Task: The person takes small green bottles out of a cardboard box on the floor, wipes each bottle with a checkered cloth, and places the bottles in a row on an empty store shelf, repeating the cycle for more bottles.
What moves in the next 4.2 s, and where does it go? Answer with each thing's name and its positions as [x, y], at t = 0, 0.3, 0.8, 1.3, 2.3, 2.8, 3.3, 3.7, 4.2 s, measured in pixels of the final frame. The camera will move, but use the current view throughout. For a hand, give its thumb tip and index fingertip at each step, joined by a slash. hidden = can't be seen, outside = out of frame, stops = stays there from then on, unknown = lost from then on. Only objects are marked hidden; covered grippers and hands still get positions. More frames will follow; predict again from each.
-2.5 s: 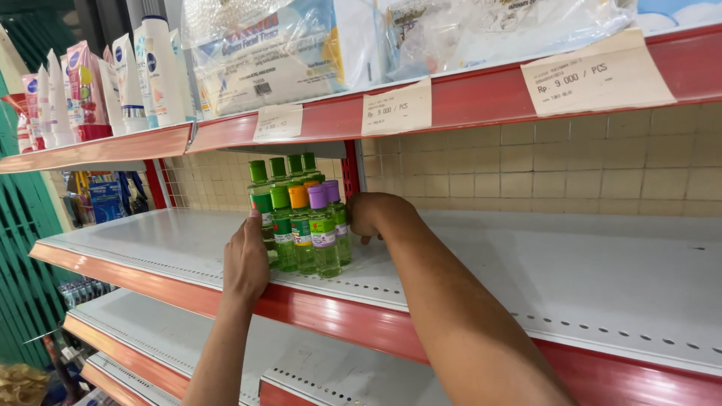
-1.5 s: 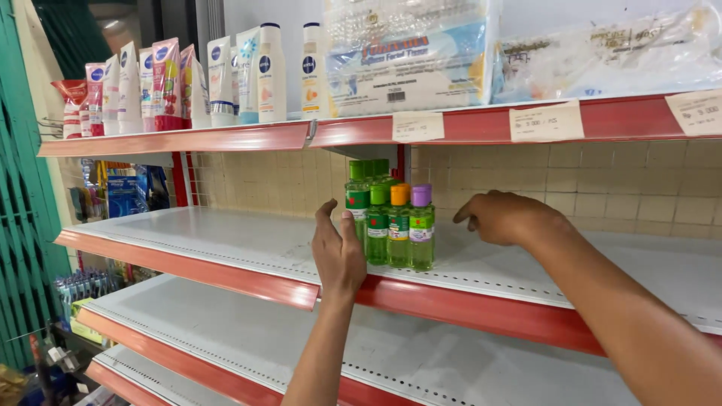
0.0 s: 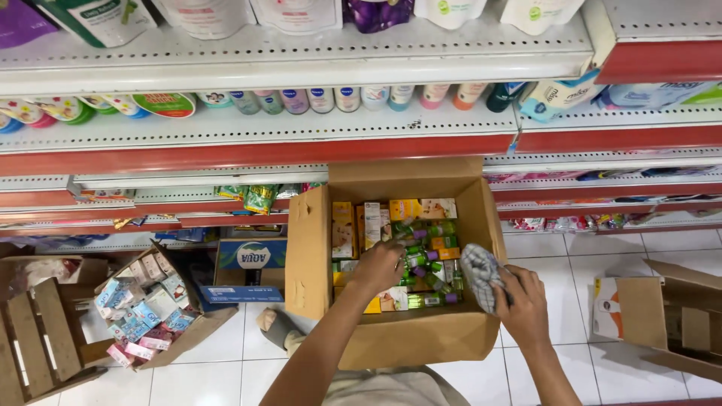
checkered cloth: [481, 274] [487, 269] [488, 270] [419, 244] [278, 207] [315, 250] [320, 219] [290, 266] [323, 243]
small green bottle with purple cap: hidden hidden [422, 232] [345, 236] [275, 257] [277, 222] [304, 255] [292, 224] [290, 228]
left hand: [401, 263]/[403, 257] [420, 247]/[428, 230] [426, 238]/[423, 224] [327, 204]/[341, 189] [263, 219]/[296, 208] [254, 204]/[301, 184] [292, 211]/[332, 211] [273, 204]/[289, 206] [271, 204]/[296, 208]
right hand: [488, 291]/[491, 275] [500, 278]/[505, 267] [498, 277]/[504, 267] [431, 245]/[429, 238] [282, 199]/[291, 188] [317, 254]/[322, 236] [321, 216]/[326, 208] [292, 271]/[293, 254] [330, 253]/[337, 234]

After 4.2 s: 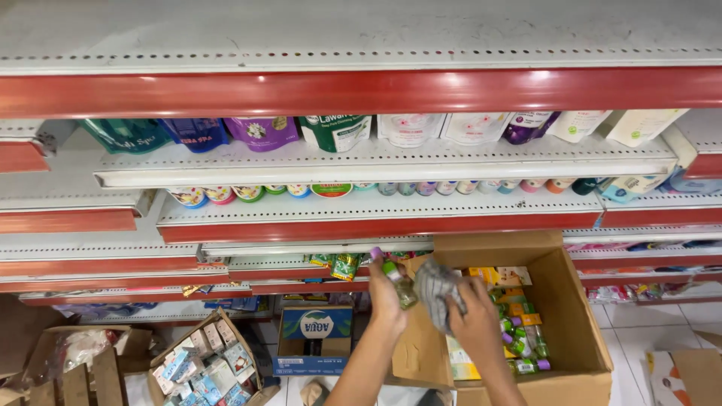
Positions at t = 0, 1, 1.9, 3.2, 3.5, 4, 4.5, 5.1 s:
small green bottle with purple cap: [395, 279] [337, 254] outside outside outside outside outside hidden
left hand: [377, 257]/[400, 260] [333, 267]/[330, 237] outside outside outside outside outside [368, 269]/[370, 265]

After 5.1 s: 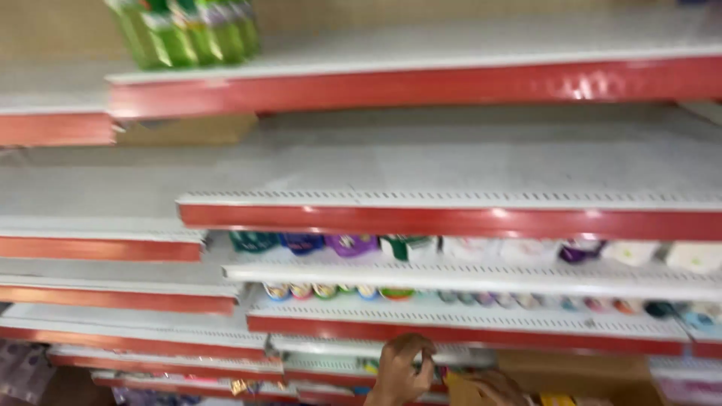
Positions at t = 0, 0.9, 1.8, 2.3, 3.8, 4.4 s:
checkered cloth: hidden outside outside [502, 398] [484, 381] outside
small green bottle with purple cap: hidden hidden outside hidden [465, 352] [437, 365]
left hand: [423, 354]/[424, 350] outside [518, 400]/[537, 405] [478, 399]/[483, 399] [465, 345]/[477, 333] [418, 344]/[441, 355]

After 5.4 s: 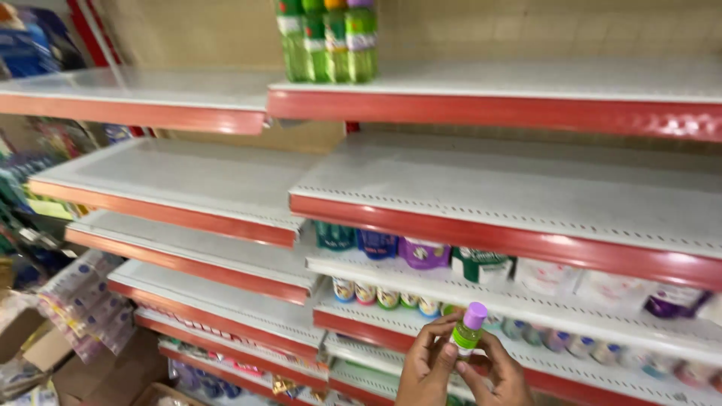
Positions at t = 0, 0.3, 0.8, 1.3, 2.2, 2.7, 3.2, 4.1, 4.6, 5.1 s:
small green bottle with purple cap: [466, 334] [459, 180] [403, 77] [382, 77] [377, 73] [372, 76] [368, 76] [373, 76] [385, 67] hidden
left hand: [453, 344]/[459, 328] [376, 223]/[363, 193] [304, 85]/[258, 71] [295, 76]/[257, 67] [298, 81]/[272, 89] [297, 80]/[272, 89] [296, 81]/[272, 90] [301, 78]/[280, 89] [323, 142]/[296, 114] outside
right hand: [461, 366]/[468, 328] [446, 221]/[462, 182] [400, 105]/[417, 87] [380, 109]/[397, 102] [386, 117]/[390, 109] [376, 113]/[385, 115] [374, 115]/[381, 115] [380, 115]/[374, 118] [461, 112]/[457, 91] outside

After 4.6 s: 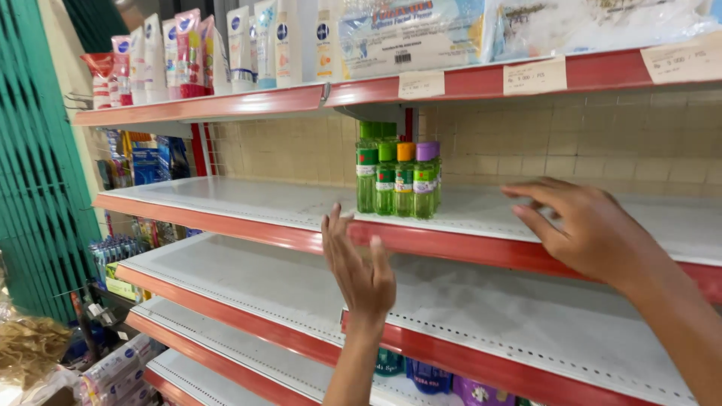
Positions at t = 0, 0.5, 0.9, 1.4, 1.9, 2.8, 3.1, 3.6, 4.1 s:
left hand: [377, 242]/[355, 216] outside outside outside outside outside outside outside outside
right hand: [512, 220]/[507, 199] outside outside outside outside outside outside outside outside

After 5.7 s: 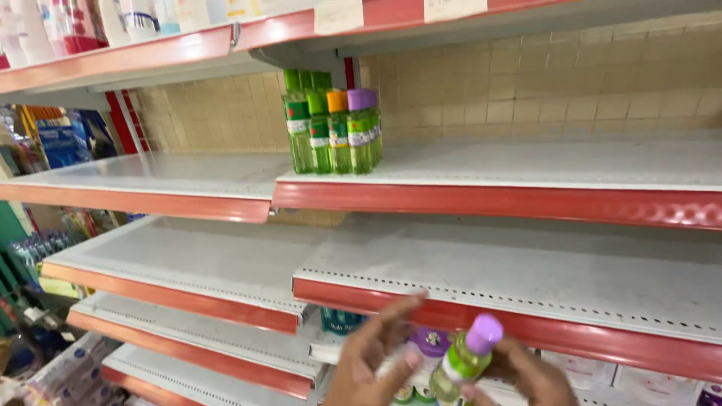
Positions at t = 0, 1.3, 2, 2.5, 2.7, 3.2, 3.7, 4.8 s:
small green bottle with purple cap: hidden [381, 151] [366, 150] [363, 152] [363, 151] [361, 148] [370, 149] hidden
left hand: [416, 353]/[416, 302] [263, 144]/[266, 163] [266, 148]/[271, 174] [267, 148]/[273, 176] [270, 148]/[275, 178] [271, 149]/[275, 176] [269, 155]/[257, 140] outside

